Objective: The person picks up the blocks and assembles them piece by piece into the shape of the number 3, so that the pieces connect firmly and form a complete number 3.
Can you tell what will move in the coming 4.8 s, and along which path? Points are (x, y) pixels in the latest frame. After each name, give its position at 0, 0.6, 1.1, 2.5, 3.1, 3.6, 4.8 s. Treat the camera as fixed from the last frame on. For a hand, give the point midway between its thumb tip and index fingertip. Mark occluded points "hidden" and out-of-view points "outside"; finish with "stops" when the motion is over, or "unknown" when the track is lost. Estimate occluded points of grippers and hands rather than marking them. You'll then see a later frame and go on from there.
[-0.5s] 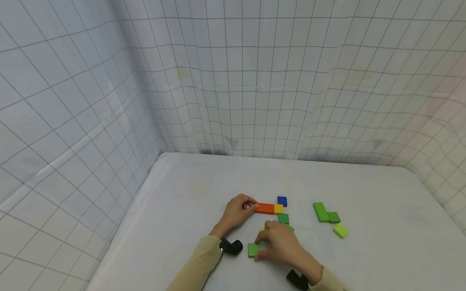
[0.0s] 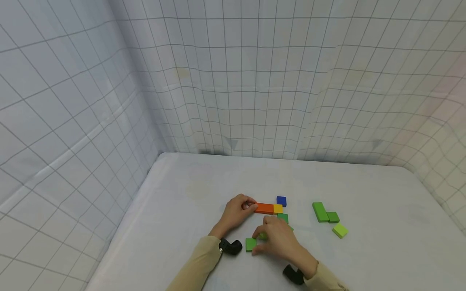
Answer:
green square block: (250, 244) (250, 238) (251, 235) (252, 231) stops
right hand: (245, 246) (245, 240) (246, 238) (246, 235) (247, 233) stops

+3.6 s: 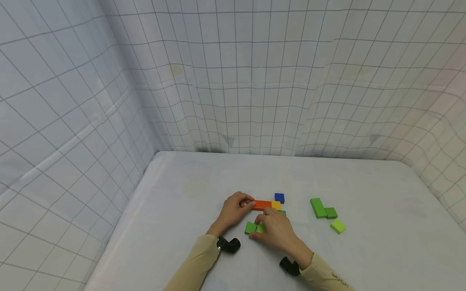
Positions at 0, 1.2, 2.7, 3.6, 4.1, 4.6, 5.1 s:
green square block: (331, 213) (331, 213) hidden (332, 199) (304, 184) (294, 181) (293, 182)
right hand: (246, 231) (247, 230) (312, 207) (326, 200) (299, 185) (286, 182) (286, 184)

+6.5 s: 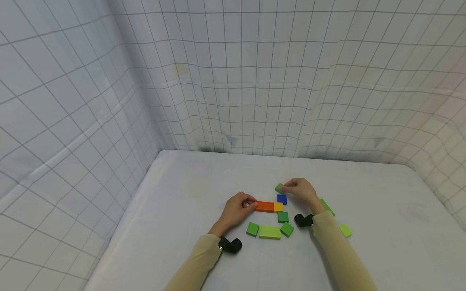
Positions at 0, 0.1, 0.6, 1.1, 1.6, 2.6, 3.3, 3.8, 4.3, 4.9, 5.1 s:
long green rectangular block: (327, 208) (327, 208) (327, 208) (327, 208) (327, 208) (313, 206) (307, 202) (295, 184) (294, 181) (276, 174) (273, 175)
right hand: (276, 189) (276, 189) (275, 190) (275, 189) (289, 187) (303, 208) (302, 207) (291, 188) (290, 187) (275, 176) (272, 176)

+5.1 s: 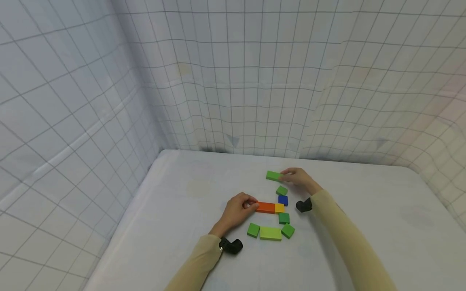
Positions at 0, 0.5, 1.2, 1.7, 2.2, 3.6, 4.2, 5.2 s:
long green rectangular block: (275, 175) (269, 180) (269, 183) stops
lime square block: hidden hidden hidden hidden hidden (331, 222) (303, 198) (279, 175)
right hand: (273, 177) (269, 178) (268, 181) (268, 180) (283, 179) (319, 226) (294, 199) (274, 173)

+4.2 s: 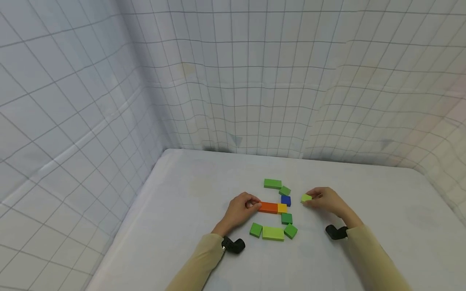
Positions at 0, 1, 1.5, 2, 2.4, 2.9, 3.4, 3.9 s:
lime square block: (307, 198) (282, 175) (268, 172) (262, 175) stops
right hand: (297, 199) (277, 174) (265, 172) (258, 175) (256, 175) (256, 178) (261, 185) (257, 181)

